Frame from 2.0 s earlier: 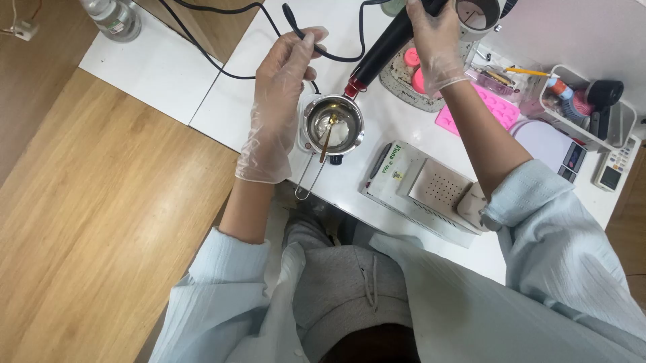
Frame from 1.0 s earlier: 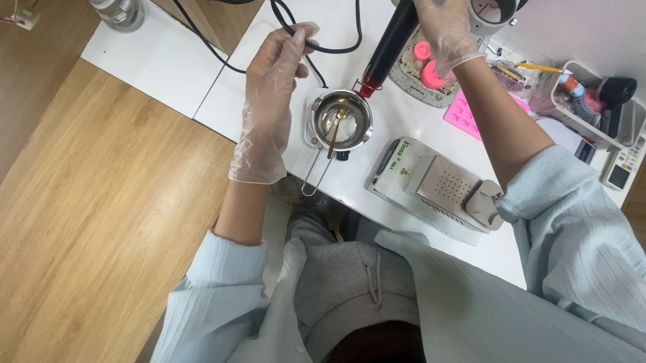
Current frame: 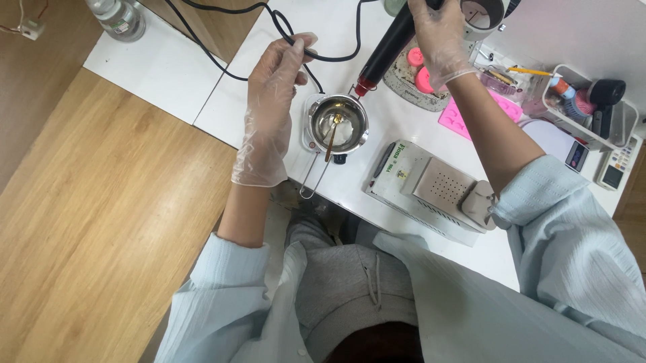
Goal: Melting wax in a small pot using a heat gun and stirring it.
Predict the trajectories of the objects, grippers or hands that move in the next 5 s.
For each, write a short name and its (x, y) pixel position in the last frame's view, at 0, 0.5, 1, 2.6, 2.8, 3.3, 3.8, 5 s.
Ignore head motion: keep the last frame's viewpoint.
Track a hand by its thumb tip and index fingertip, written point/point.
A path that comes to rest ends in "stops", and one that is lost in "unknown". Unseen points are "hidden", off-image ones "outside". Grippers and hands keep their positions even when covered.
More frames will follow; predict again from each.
black heat gun with red nozzle: (394, 39) (367, 32) (359, 30) (301, 39) (294, 45) (293, 42) (304, 69) (315, 143)
left hand: (300, 44)/(315, 47) (278, 46)/(294, 44) (268, 47)/(287, 48) (228, 54)/(246, 56) (225, 58)/(242, 61) (222, 63)/(239, 65) (208, 93)/(229, 89) (189, 195)/(200, 182)
right hand: outside outside outside (264, 3)/(279, 8) (256, 16)/(276, 13) (255, 23)/outside (292, 94)/(284, 47) (312, 163)/(287, 151)

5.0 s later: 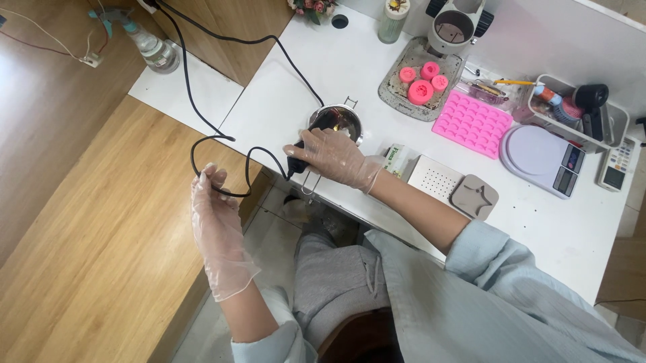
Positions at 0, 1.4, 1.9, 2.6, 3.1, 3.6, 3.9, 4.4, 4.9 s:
black heat gun with red nozzle: (309, 143) (339, 95) (361, 91) (363, 97) (371, 93) (370, 102) (373, 104) (370, 114) (370, 117)
left hand: (199, 177)/(209, 168) (232, 171)/(241, 165) (249, 160)/(261, 158) (258, 145)/(270, 143) (258, 145)/(270, 144) (253, 151)/(265, 149) (252, 155)/(264, 150) stops
right hand: (307, 162)/(284, 148) (324, 104)/(330, 76) (347, 91)/(359, 70) (353, 100)/(361, 78) (364, 99)/(374, 74) (368, 99)/(380, 76) (367, 100)/(380, 80) (366, 112)/(379, 91) (366, 114)/(380, 95)

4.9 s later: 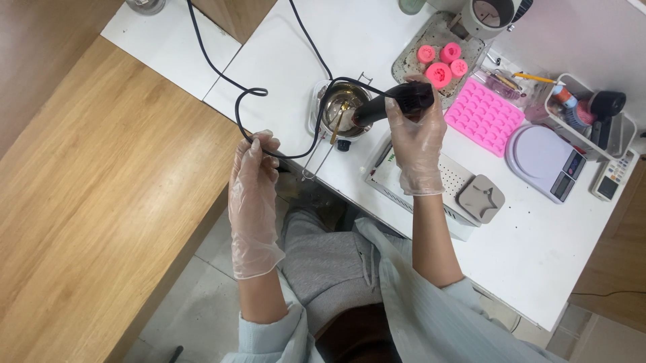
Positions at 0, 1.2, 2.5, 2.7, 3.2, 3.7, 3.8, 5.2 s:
black heat gun with red nozzle: (392, 105) (390, 107) (406, 106) (399, 105) (400, 112) (335, 121) (297, 123) (191, 160)
left hand: (253, 145)/(266, 138) (253, 146)/(267, 138) (332, 123)/(330, 108) (331, 126)/(331, 112) (381, 113)/(368, 96) (325, 104)/(321, 96) (302, 114)/(281, 100) (187, 147)/(171, 134)
right hand: (388, 101)/(407, 80) (390, 102)/(406, 83) (395, 104)/(433, 81) (390, 105)/(428, 84) (393, 110)/(430, 93) (339, 171)/(347, 132) (322, 188)/(338, 133) (343, 164)/(337, 137)

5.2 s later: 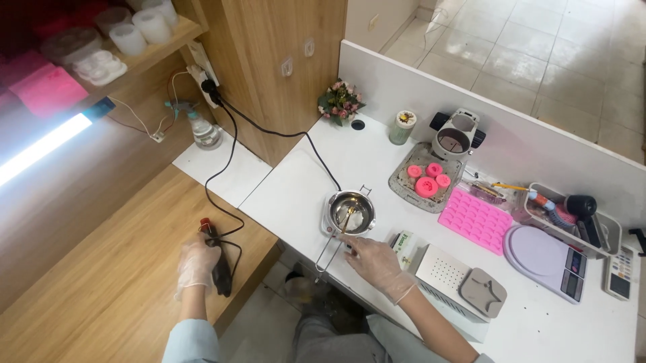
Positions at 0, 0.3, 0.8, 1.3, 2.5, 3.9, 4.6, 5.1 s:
small gold stirring spoon: (346, 221) (346, 221) (346, 221) (346, 227) (342, 226) (350, 206) (353, 209) (360, 209)
left hand: (216, 246)/(206, 235) (230, 226)/(221, 217) (392, 329)/(356, 311) (398, 323)/(375, 308) (338, 250)/(337, 251) (333, 241)/(324, 227) stops
right hand: (345, 257)/(340, 234) (345, 258)/(336, 229) (347, 247)/(334, 230) (338, 249)/(328, 238) (337, 236)/(337, 228) (355, 204)/(356, 201) (360, 204)/(360, 203) (373, 204)/(377, 204)

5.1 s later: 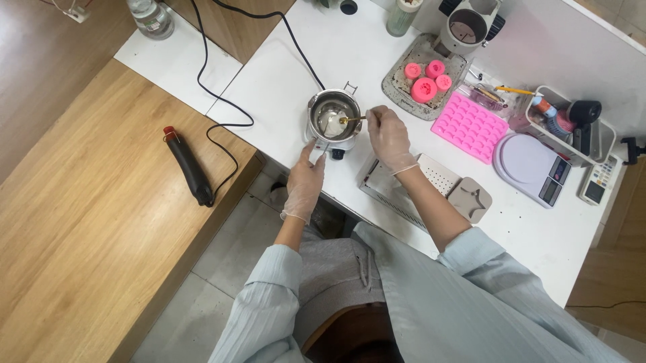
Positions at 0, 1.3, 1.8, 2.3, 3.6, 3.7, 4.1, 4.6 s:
small gold stirring spoon: (356, 119) (351, 117) (349, 118) (352, 112) (346, 111) (345, 115) (345, 105) (341, 108)
right hand: (370, 113)/(374, 113) (358, 116)/(355, 113) (360, 113)/(356, 113) (368, 103)/(362, 109) (349, 114)/(354, 117) (347, 115)/(350, 116) (348, 107)/(348, 104) (343, 107)/(341, 104)

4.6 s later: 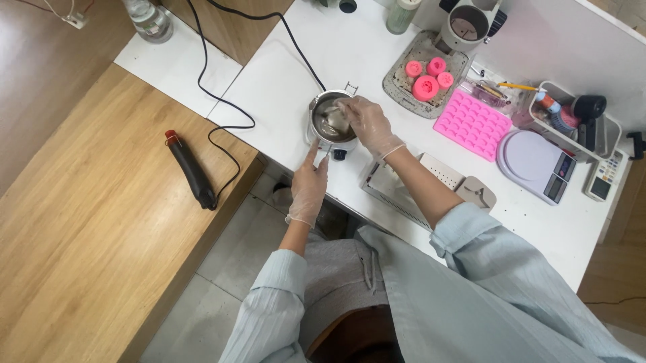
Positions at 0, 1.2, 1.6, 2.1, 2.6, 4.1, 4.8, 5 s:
small gold stirring spoon: (340, 108) (346, 106) (339, 113) (339, 117) (343, 112) (354, 116) (347, 116) (347, 117)
right hand: (343, 107)/(341, 103) (347, 102)/(351, 102) (338, 107)/(342, 106) (347, 103)/(344, 106) (344, 110)/(345, 107) (359, 118)/(360, 117) (353, 119)/(354, 116) (352, 117)/(353, 115)

